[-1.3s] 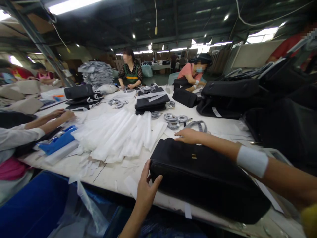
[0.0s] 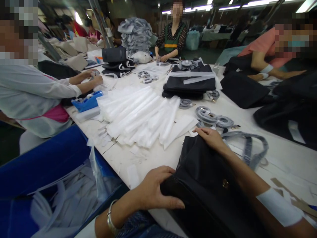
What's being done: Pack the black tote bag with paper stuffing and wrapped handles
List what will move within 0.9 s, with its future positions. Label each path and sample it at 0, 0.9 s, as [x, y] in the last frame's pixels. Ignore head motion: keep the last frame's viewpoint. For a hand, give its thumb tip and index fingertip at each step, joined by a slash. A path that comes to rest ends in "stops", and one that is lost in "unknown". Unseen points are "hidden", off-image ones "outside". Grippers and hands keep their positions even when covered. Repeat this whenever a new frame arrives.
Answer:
black tote bag with gold clasp: [218, 193] [196, 196]
left hand: [185, 213]/[182, 186] [173, 163]/[187, 161]
right hand: [197, 129]/[194, 131] [189, 156]/[182, 165]

